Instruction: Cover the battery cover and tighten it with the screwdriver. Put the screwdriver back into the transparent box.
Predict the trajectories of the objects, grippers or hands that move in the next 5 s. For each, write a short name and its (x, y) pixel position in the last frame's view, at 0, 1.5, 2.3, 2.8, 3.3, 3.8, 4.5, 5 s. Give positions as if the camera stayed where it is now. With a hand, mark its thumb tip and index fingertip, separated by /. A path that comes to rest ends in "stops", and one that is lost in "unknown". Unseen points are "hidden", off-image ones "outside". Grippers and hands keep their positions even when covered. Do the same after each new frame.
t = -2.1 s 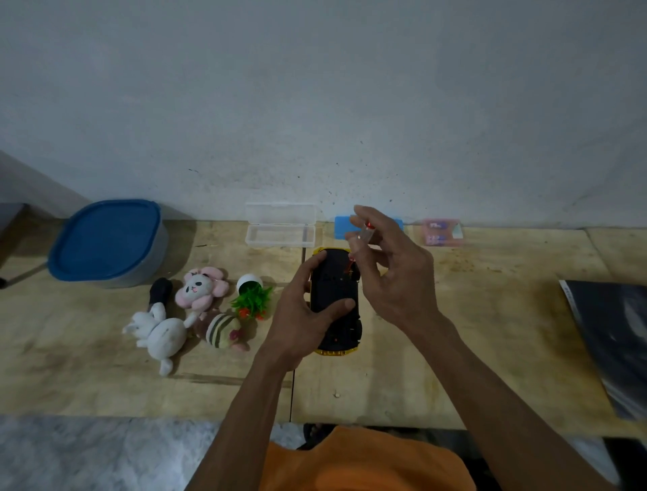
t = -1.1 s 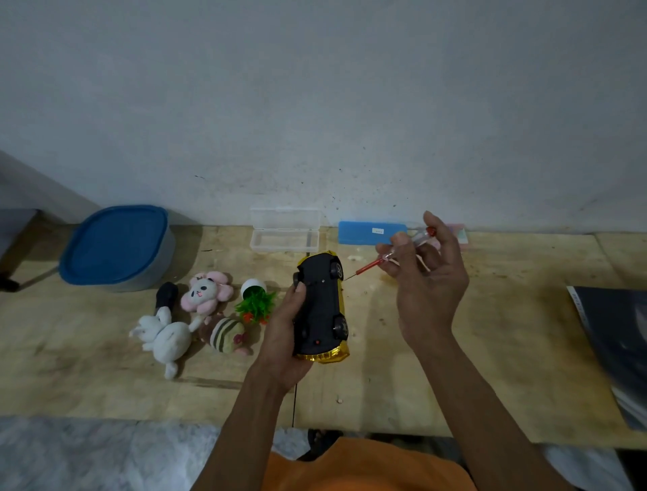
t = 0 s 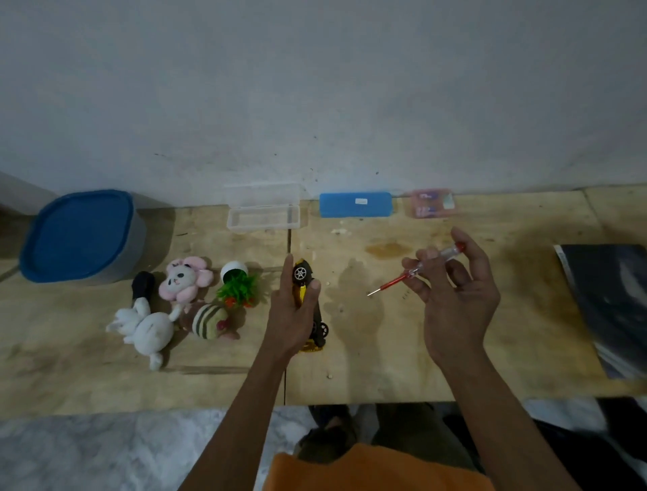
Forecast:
gold toy car: (310, 304) (336, 281) (322, 299) stops
red and clear screwdriver: (417, 269) (412, 257) (277, 198) (250, 204) (248, 219) (256, 212) hidden hidden
left hand: (316, 279)/(291, 252) (359, 282)/(332, 261) (248, 228)/(235, 218) (235, 231)/(224, 210) (239, 226)/(231, 211) (237, 222)/(219, 203) (240, 227)/(239, 216) (241, 213)/(240, 212)
right hand: (428, 253)/(449, 229) (408, 239)/(413, 227) (275, 186)/(281, 178) (258, 208)/(253, 201) (263, 220)/(255, 215) (270, 217)/(266, 188) (280, 229)/(273, 215) (285, 231)/(274, 214)

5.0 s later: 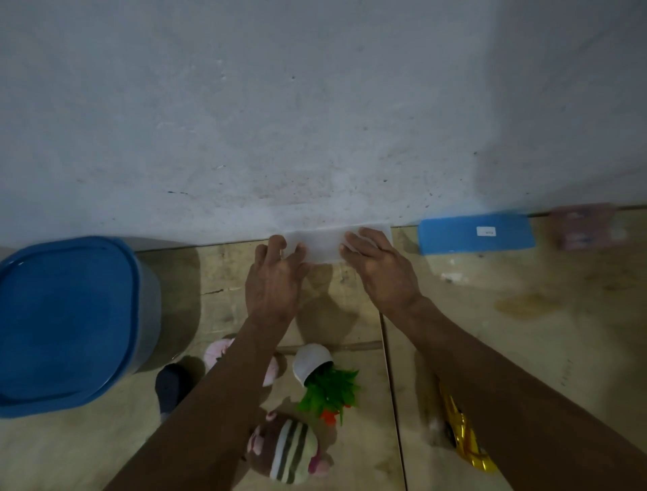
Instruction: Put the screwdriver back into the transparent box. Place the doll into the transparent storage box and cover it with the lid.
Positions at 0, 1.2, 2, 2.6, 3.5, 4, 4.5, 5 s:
blue container lid: (63, 326) (63, 326) (58, 325) (62, 326) (66, 326) (61, 331) (63, 319) outside
left hand: (305, 260)/(299, 252) outside (14, 332)/outside (14, 328)/outside (26, 339)/outside (15, 348)/outside (6, 343)/outside outside
right hand: (368, 277)/(350, 252) (97, 437)/(114, 385) (77, 317)/(136, 283) (80, 316)/(132, 288) (66, 322)/(132, 288) (70, 326)/(120, 297) (81, 322)/(120, 289) outside/(54, 316)

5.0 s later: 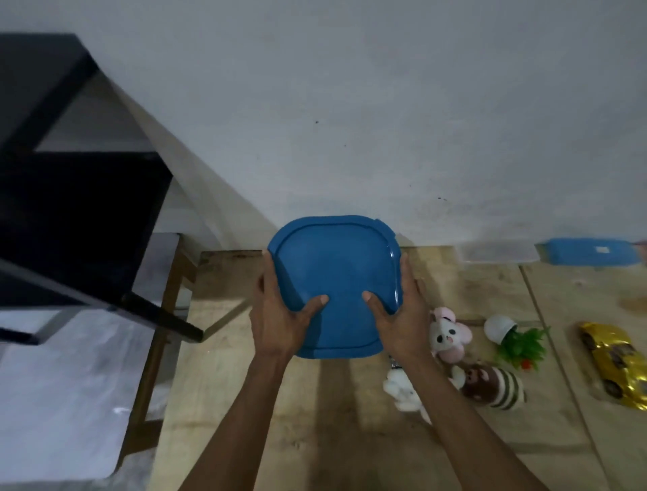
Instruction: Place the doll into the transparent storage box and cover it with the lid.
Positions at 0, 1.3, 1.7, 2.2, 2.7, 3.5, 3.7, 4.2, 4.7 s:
blue container lid: (335, 285) (306, 419) stops
white bunny plush: (404, 392) (404, 392) (404, 392) (404, 392) (420, 388) (420, 391) (426, 389) (426, 386) (370, 329)
brown striped plush: (491, 386) (491, 386) (491, 386) (491, 386) (483, 382) (487, 378) (482, 377) (498, 373) (449, 309)
small artificial potted plant: (515, 339) (515, 339) (515, 339) (515, 339) (498, 339) (508, 352) (504, 351) (521, 355) (468, 287)
left hand: (330, 294)/(265, 249) (308, 445)/(267, 391) (320, 437)/(284, 394) (471, 403)/(425, 362) (469, 386)/(433, 370) (472, 394)/(427, 378) (481, 398)/(438, 368) (476, 394)/(443, 383) (411, 328)/(365, 301)
right hand: (365, 291)/(403, 255) (329, 433)/(367, 392) (375, 429)/(395, 398) (490, 372)/(511, 328) (489, 412)/(478, 337) (485, 394)/(485, 358) (477, 399)/(482, 355) (494, 386)/(498, 349) (440, 322)/(445, 277)

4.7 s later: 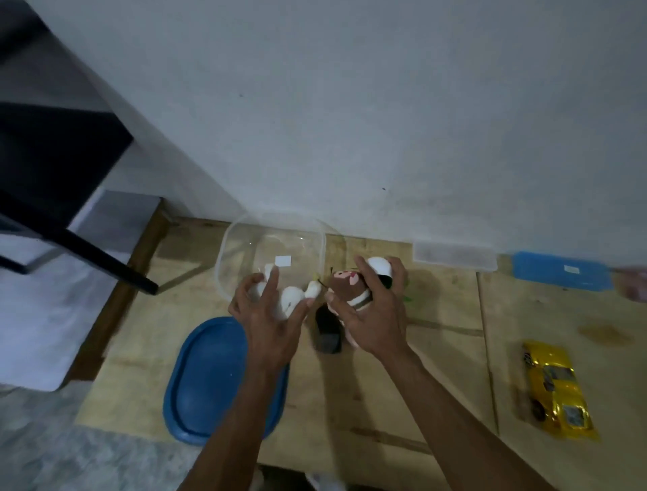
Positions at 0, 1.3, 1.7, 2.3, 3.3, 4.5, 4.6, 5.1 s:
white bunny plush: (284, 299) (262, 268) (248, 267) stops
brown striped plush: (351, 289) (269, 277) (285, 283) stops
small artificial potted plant: (382, 273) (292, 244) (288, 242) (288, 242) (288, 242) (288, 242) (288, 242) hidden
pink flower plush: (351, 336) (351, 336) (351, 336) (376, 321) (289, 255) (285, 254) (282, 248) (291, 248)
black and gray toy: (329, 328) (329, 328) (329, 328) (339, 315) (248, 249) (257, 247) (250, 239) (253, 253)
left hand: (311, 300)/(277, 269) (270, 287)/(257, 228) (307, 274)/(295, 239) (354, 312)/(335, 287) (263, 245)/(253, 229) (267, 253)/(261, 239) (257, 237)/(257, 228) (202, 297)/(196, 285)
right hand: (331, 297)/(356, 259) (276, 243)/(286, 228) (370, 266)/(379, 252) (380, 314)/(384, 291) (284, 235)/(299, 216) (287, 241)/(293, 229) (286, 235)/(295, 217) (280, 292)/(289, 273)

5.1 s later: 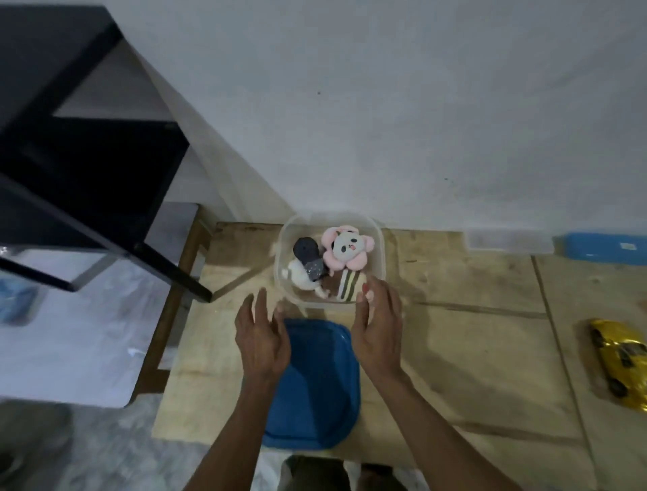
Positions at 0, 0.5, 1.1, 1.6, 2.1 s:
blue container lid: (309, 384) (298, 386) (302, 379) (319, 281) (326, 258)
left hand: (279, 306)/(264, 294) (275, 378)/(252, 357) (283, 369)/(252, 329) (310, 276)/(265, 244) (318, 257)/(280, 233)
right hand: (364, 295)/(366, 275) (339, 373)/(354, 346) (334, 371)/(372, 343) (350, 272)/(390, 249) (355, 249)/(384, 232)

